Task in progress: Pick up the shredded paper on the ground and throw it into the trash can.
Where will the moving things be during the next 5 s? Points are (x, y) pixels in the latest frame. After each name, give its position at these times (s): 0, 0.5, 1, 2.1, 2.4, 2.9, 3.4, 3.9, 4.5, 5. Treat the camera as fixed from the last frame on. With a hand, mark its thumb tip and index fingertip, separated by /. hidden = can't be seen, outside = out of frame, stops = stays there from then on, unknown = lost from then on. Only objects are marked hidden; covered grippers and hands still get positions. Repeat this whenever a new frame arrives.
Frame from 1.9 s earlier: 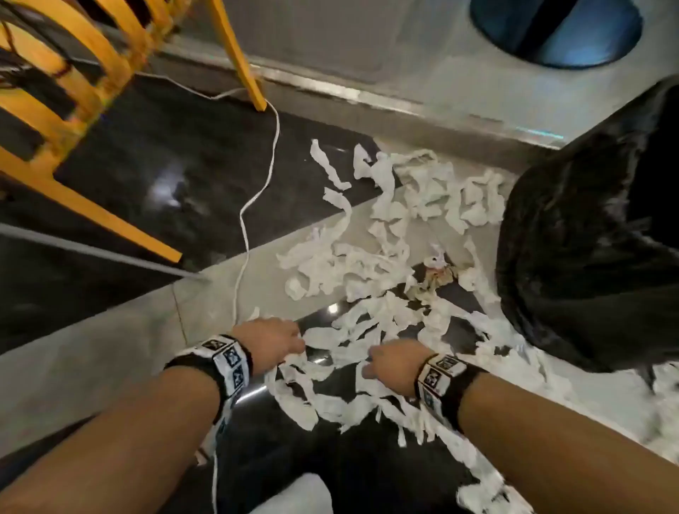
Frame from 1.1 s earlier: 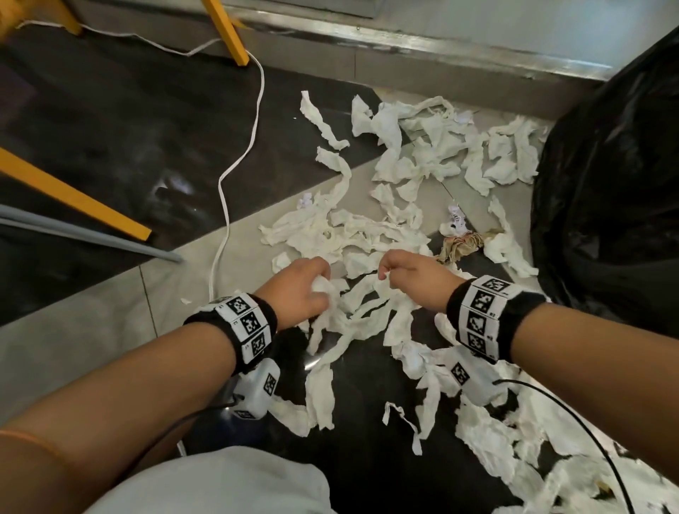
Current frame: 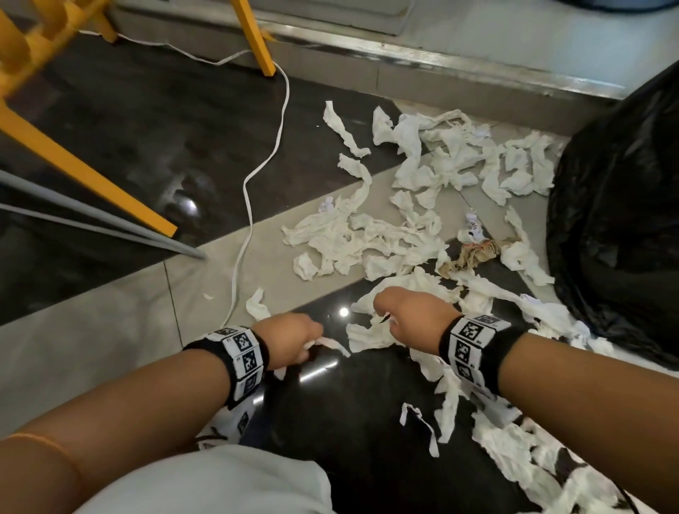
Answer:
bunch of white paper shreds: (316, 343) (267, 316) (292, 331) (325, 319) (313, 263) (313, 272) (361, 201) outside hidden hidden
bunch of white paper shreds: (382, 318) (387, 304) (385, 285) (415, 304) (428, 350) (489, 236) outside hidden hidden hidden
bunch of white paper shreds: (350, 238) (350, 238) (350, 238) (350, 238) (350, 238) (350, 238) (350, 238) (350, 238) (350, 238) (411, 258)
bunch of brown and white paper scraps: (474, 255) (474, 255) (474, 255) (474, 255) (474, 255) (474, 255) (474, 255) (474, 255) (474, 255) (481, 232)
left hand: (309, 349)/(311, 343) (279, 334)/(263, 305) (295, 310)/(300, 310) (322, 307)/(321, 303) (335, 295)/(317, 239) (306, 283)/(313, 275) (335, 213)/(352, 193) outside (396, 216)/(414, 202) (406, 243)/(420, 240)
right hand: (395, 320)/(377, 313) (384, 323)/(401, 320) (389, 284)/(383, 268) (420, 287)/(405, 289) (429, 380)/(414, 339) (476, 220)/(454, 205) outside unknown

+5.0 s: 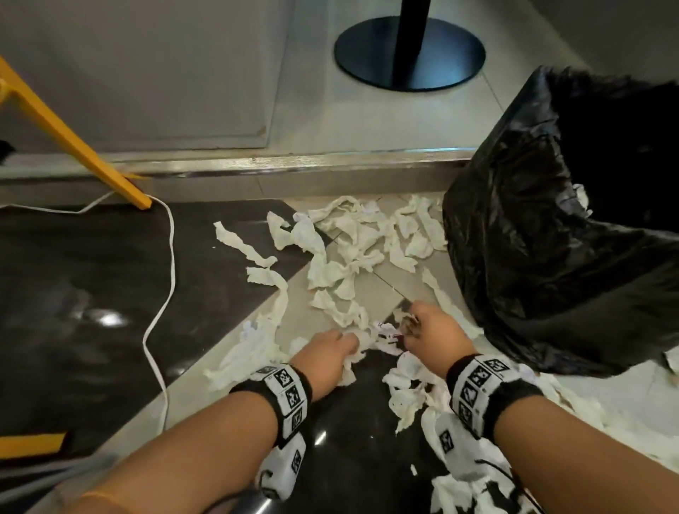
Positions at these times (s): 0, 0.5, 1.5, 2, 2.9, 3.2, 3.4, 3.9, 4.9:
bunch of white paper shreds: (353, 344) (297, 357) (312, 350) (302, 298) (298, 382) (260, 353) (271, 354) (331, 286) (402, 186)
bunch of brown and white paper scraps: (405, 322) (393, 315) (333, 318) (389, 306) (429, 310) (394, 311) (322, 328) (371, 352) hidden
left hand: (341, 359)/(352, 347) (277, 346)/(289, 341) (292, 357)/(292, 353) (291, 316)/(287, 275) (309, 380)/(286, 388) (259, 354)/(256, 354) (265, 355)/(264, 350) (328, 296)/(333, 279) (497, 221)/(460, 194)
right hand: (407, 337)/(407, 327) (389, 333)/(385, 325) (349, 327)/(319, 308) (376, 323)/(379, 316) (436, 321)/(438, 320) (388, 329)/(395, 313) (337, 341)/(311, 314) (378, 364)/(373, 357) outside

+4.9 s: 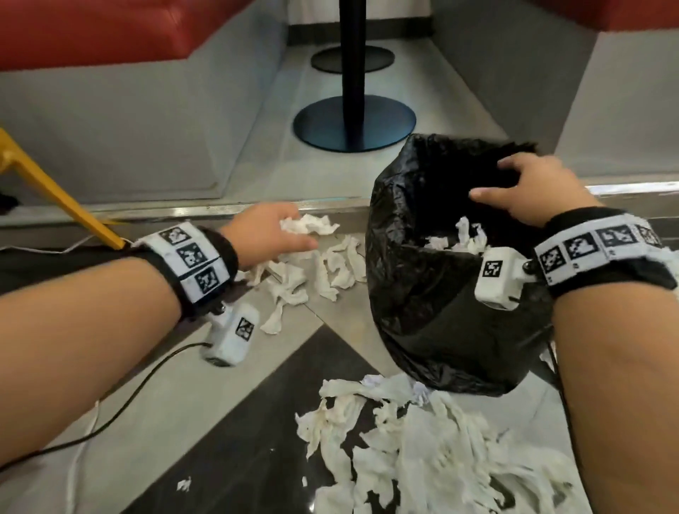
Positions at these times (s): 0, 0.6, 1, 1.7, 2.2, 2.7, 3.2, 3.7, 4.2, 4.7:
bunch of white paper shreds: hidden hidden (246, 257) (235, 287) (265, 266) (304, 290) (299, 277) (294, 283) (281, 298) (248, 288)
bunch of white paper shreds: (339, 267) (339, 267) (339, 267) (301, 295) (316, 288) (346, 295) (348, 289) (361, 282) (327, 310) (372, 281)
left hand: (320, 243)/(305, 225) (510, 185)/(486, 179) (235, 254)/(237, 243) (214, 286)/(214, 285) (234, 253)/(248, 244) (275, 281)/(275, 280) (268, 276)/(270, 276) (268, 282)/(268, 279) (259, 285)/(259, 282) (225, 278)/(227, 276)
right hand: (467, 190)/(497, 164) (612, 12)/(609, 11) (331, 156)/(336, 157) (268, 286)/(274, 277) (287, 275)/(291, 268) (320, 285)/(319, 265) (320, 274)/(322, 278) (328, 273)/(336, 272) (302, 294)/(299, 281) (348, 276)/(354, 254)

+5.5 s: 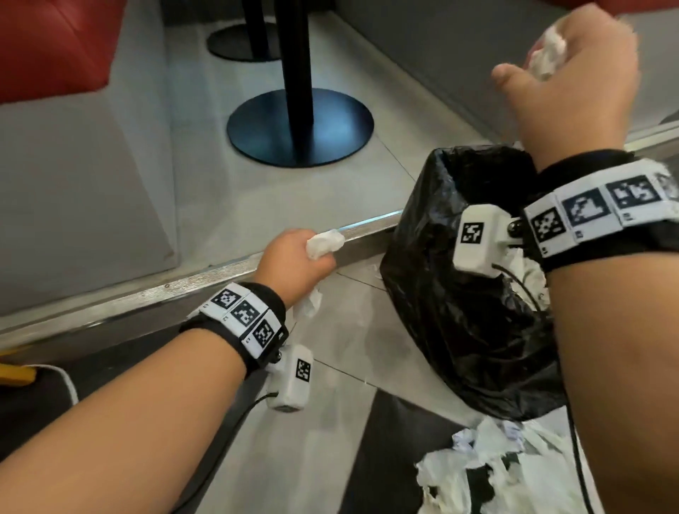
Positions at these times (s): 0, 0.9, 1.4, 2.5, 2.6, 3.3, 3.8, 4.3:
bunch of white paper shreds: (446, 477) (446, 477) (446, 477) outside outside outside (442, 510) outside
bunch of white paper shreds: hidden (581, 506) (581, 506) (581, 506) outside (623, 499) (673, 508) outside
left hand: (337, 257)/(321, 265) (647, 206)/(625, 193) outside outside outside outside outside/(451, 491) outside
right hand: (504, 53)/(540, 42) outside outside/(584, 502) outside/(616, 483) outside/(582, 504) (646, 500)/(640, 495) (660, 496)/outside outside

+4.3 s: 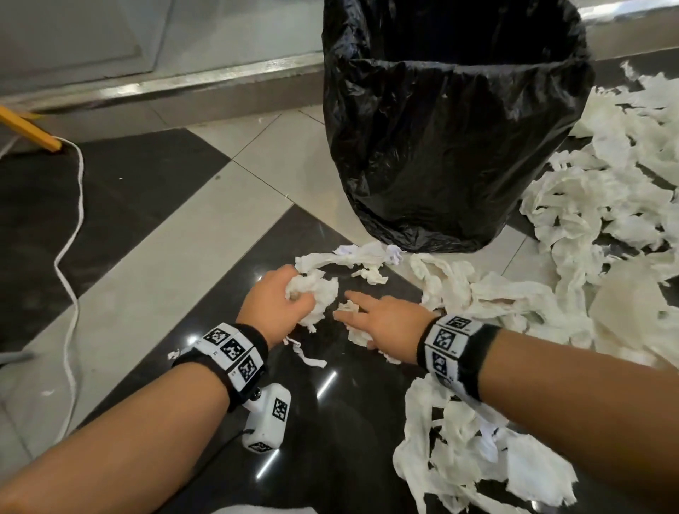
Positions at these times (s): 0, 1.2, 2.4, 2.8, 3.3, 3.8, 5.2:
bunch of white paper shreds: (313, 294) (322, 328) (322, 217) outside hidden hidden hidden
bunch of white paper shreds: (359, 323) (416, 287) hidden hidden hidden hidden hidden
bunch of white paper shreds: (435, 440) (435, 440) (435, 440) (435, 440) (435, 440) (435, 440) (397, 372)
bunch of white paper shreds: hidden hidden (499, 290) (499, 290) (499, 290) hidden (486, 283)
left hand: (308, 293)/(305, 296) (321, 322)/(319, 328) (348, 203)/(335, 198) outside (344, 294)/(346, 261) (369, 376)/(384, 346) (381, 371)/(383, 371)
right hand: (373, 337)/(334, 308) (431, 297)/(401, 269) outside (654, 209)/(648, 171) (540, 273)/(524, 262) (428, 270)/(385, 249) (468, 251)/(476, 257)

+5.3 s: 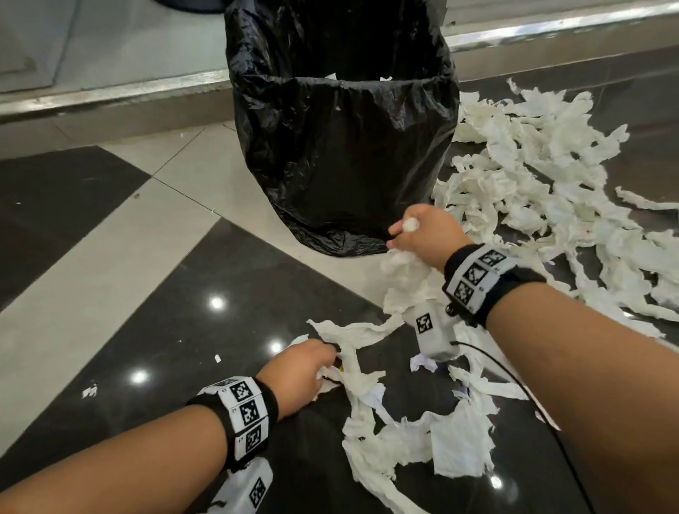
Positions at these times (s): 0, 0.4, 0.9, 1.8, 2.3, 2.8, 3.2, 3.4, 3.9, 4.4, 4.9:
bunch of white paper shreds: (331, 371) (351, 359) (315, 383) (350, 369) (251, 339) (217, 354) (242, 363) (333, 350) (416, 380) (112, 303) outside
bunch of white paper shreds: (408, 267) (434, 286) (404, 328) (433, 338) (428, 422) (315, 396) (341, 390) (398, 335) (489, 321) outside hidden
left hand: (324, 371)/(330, 366) (348, 372)/(344, 348) (313, 368)/(321, 348) (335, 365)/(334, 362) (270, 351)/(250, 339) (214, 338)/(219, 337) (259, 364)/(245, 342) (335, 343)/(338, 324) (402, 380)/(410, 370) (131, 308)/(130, 310) outside
right hand: (392, 239)/(397, 234) (416, 287)/(422, 258) (422, 329)/(411, 313) (438, 337)/(423, 325) (419, 412)/(409, 409) (308, 389)/(289, 359) (329, 386)/(337, 377) (397, 315)/(409, 316) (467, 287)/(483, 294) outside (542, 64)/(510, 14)

